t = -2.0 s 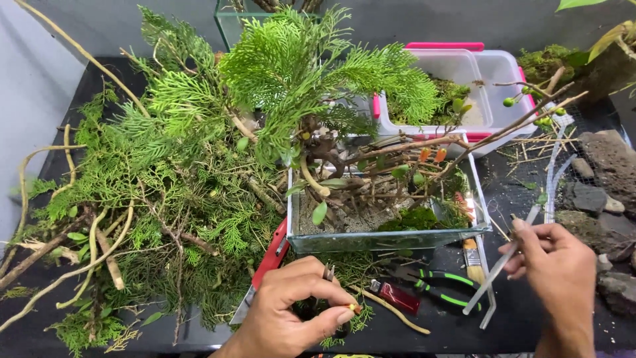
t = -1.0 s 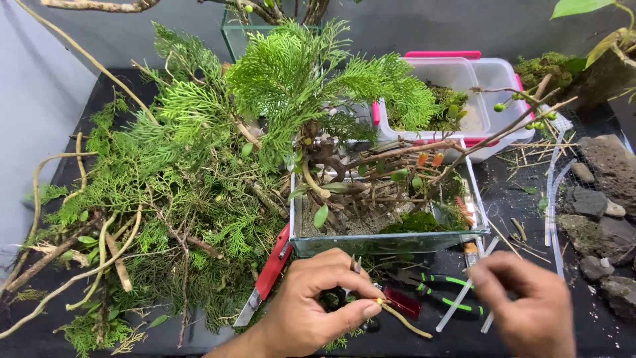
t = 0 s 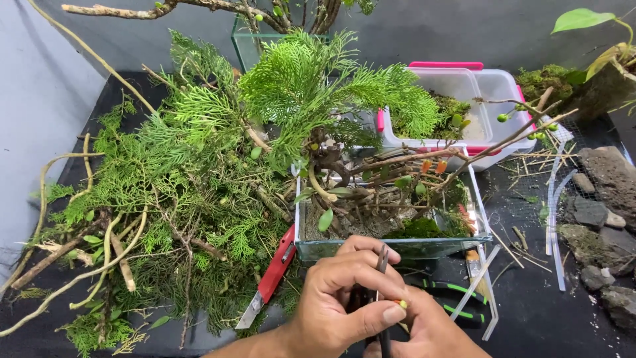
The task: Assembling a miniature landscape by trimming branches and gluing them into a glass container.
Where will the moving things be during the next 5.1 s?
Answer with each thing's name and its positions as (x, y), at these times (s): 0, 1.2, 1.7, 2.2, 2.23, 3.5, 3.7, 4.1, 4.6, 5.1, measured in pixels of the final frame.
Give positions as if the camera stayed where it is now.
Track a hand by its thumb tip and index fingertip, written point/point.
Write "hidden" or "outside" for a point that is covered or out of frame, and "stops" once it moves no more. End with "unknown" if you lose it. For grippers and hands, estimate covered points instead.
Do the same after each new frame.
black-handled scissors: (380, 290) (401, 283) (401, 283) (403, 281) (404, 281) (437, 203) stops
small orange flower bud: (402, 304) (357, 255) (356, 255) (354, 254) (357, 254) (399, 175) stops
left hand: (401, 309)/(403, 297) (356, 263)/(359, 252) (355, 261)/(358, 254) (355, 265)/(357, 247) (355, 265)/(357, 244) (322, 251)/(322, 230) stops
right hand: (366, 331)/(349, 282) (395, 320)/(431, 296) (402, 313)/(433, 296) (414, 309)/(437, 295) (413, 309)/(438, 294) (441, 235)/(477, 234) (442, 233)/(478, 233) stops

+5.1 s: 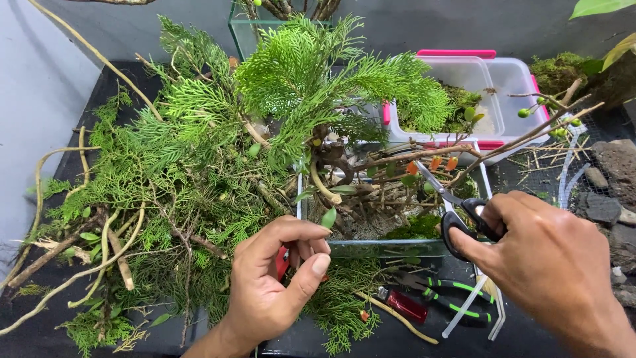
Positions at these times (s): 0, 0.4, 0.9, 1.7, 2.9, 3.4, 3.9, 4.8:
black-handled scissors: (450, 199) (450, 198) (450, 198) (450, 197) (450, 197) (450, 196) (451, 197) (517, 263)
left hand: (325, 258)/(326, 234) (325, 258)/(326, 234) (325, 258)/(326, 236) (337, 261)/(337, 244) (340, 261)/(341, 248) (339, 262)/(340, 249) (339, 263)/(339, 250) (330, 268)/(333, 252)
right hand: (455, 234)/(494, 231) (453, 233)/(491, 230) (454, 233)/(493, 230) (453, 233)/(492, 230) (453, 233)/(492, 230) (452, 234)/(492, 225) (451, 235)/(493, 223) (511, 307)/(541, 295)

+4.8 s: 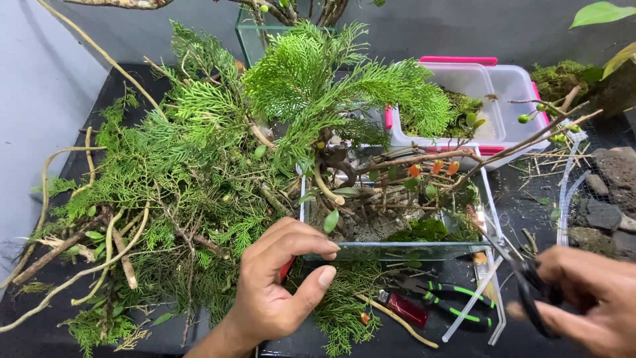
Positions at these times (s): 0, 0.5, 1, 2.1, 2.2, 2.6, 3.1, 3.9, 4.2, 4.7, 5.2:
black-handled scissors: (517, 266) (436, 305) (425, 295) (420, 297) stops
small orange flower bud: (326, 279) (326, 279) (326, 279) (328, 274) (327, 273) (327, 268) (355, 287) (371, 293) (374, 294) (369, 294) (363, 294)
left hand: (333, 268)/(336, 252) (326, 302)/(324, 281) (317, 291)/(313, 277) (326, 279)/(320, 265) (326, 277)/(320, 267) (326, 277)/(325, 263) (354, 288)/(349, 282) (361, 294)/(359, 280) (359, 300)/(351, 292) (358, 287)/(353, 290) (348, 291)/(352, 289)
right hand: (510, 311)/(541, 299) (449, 334)/(467, 311) (430, 317)/(451, 290) (432, 322)/(453, 289) (433, 321)/(455, 291) (422, 319)/(449, 299) (351, 310)/(354, 288) (372, 300)/(361, 292) (369, 303)/(364, 289) (362, 295)/(359, 276) (367, 300)/(365, 288)

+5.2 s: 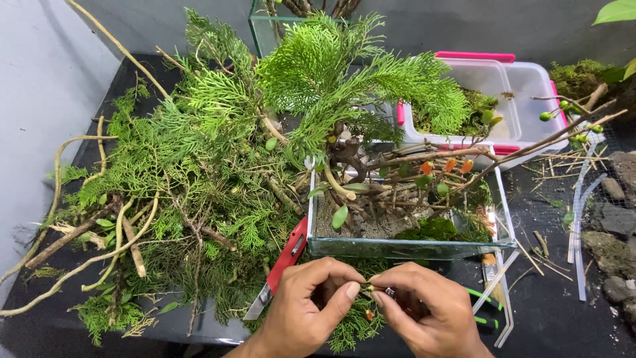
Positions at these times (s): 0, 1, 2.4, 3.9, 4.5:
translucent glue stick: (493, 285) (493, 285) (493, 285) (488, 305) (484, 300)
small orange flower bud: (375, 288) (369, 313) hidden (362, 291) (425, 349)
left hand: (357, 286)/(360, 285) (373, 318)/(370, 302) (382, 309)/(377, 301) (371, 296)/(366, 288) (428, 356)/(424, 344)
right hand: (375, 296)/(373, 284) (357, 326)/(354, 314) (375, 309)/(375, 307) (542, 293)/(513, 272) (443, 304)/(431, 294)

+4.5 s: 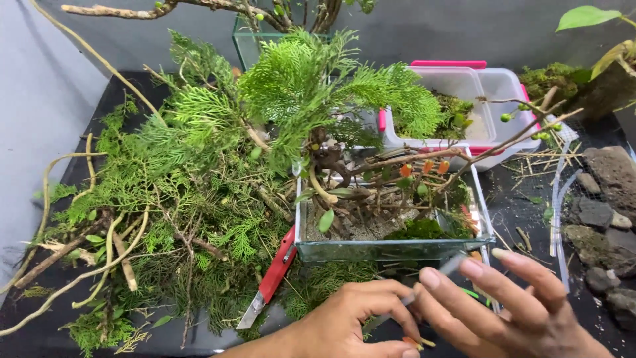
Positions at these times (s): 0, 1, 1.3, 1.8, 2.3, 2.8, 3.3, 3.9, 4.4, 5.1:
black-handled scissors: (409, 292) (409, 292) (409, 292) (426, 291) (404, 278) (404, 278) hidden hidden hidden hidden
translucent glue stick: (435, 278) (366, 269) (339, 254) (343, 254) (345, 257) (349, 265) (348, 272) (356, 278) stops
small orange flower bud: (411, 343) (351, 333) (329, 316) (332, 314) (333, 314) (335, 322) (336, 328) (340, 329) stops
red lighter: (395, 299) (395, 299) (395, 299) (395, 299) (388, 294) (411, 279) (393, 275) stops
left hand: (414, 349)/(411, 338) (350, 339)/(355, 330) (333, 323)/(335, 317) (335, 320)/(339, 315) (336, 318)/(339, 314) (337, 325)/(338, 319) (338, 330)/(339, 325) (342, 334)/(342, 327) stops
right hand: (426, 298)/(414, 289) (399, 294)/(398, 285) (410, 309)/(420, 277) (434, 296)/(447, 268) (391, 309)/(402, 286) (413, 296)/(410, 269) (407, 257)/(395, 294) (399, 250)/(390, 291) (400, 250)/(392, 296) (404, 252)/(396, 298)

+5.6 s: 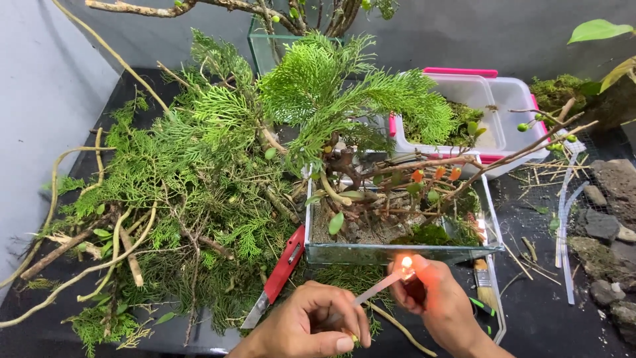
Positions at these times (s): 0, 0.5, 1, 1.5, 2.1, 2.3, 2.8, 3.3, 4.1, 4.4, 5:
translucent glue stick: (376, 288) (375, 288) (377, 284) (377, 284) (376, 283) (376, 283) (384, 288) (398, 324) (385, 287) stops
small orange flower bud: (353, 337) (351, 335) (353, 333) (353, 334) (353, 332) (354, 333) (362, 339) (355, 300) (360, 286) stops
red lighter: (412, 283) (415, 287) (414, 290) (415, 290) (412, 290) (411, 290) (411, 286) (407, 292) (392, 291) (393, 291) (388, 292)
left hand: (355, 340)/(355, 335) (353, 337)/(353, 333) (352, 336)/(354, 331) (354, 337)/(354, 333) (353, 335)/(355, 330) (354, 335)/(355, 331) (360, 343)/(363, 337) (355, 304)/(354, 299) (362, 293)/(362, 284) stops
right hand: (413, 256)/(403, 300) (416, 258)/(406, 304) (414, 255)/(404, 304) (413, 256)/(403, 302) (411, 260)/(403, 304) (412, 259)/(404, 303) (391, 288)/(377, 283) (397, 303)/(400, 299) (386, 299)/(390, 298) (387, 300)/(393, 295) (388, 300)/(395, 290)

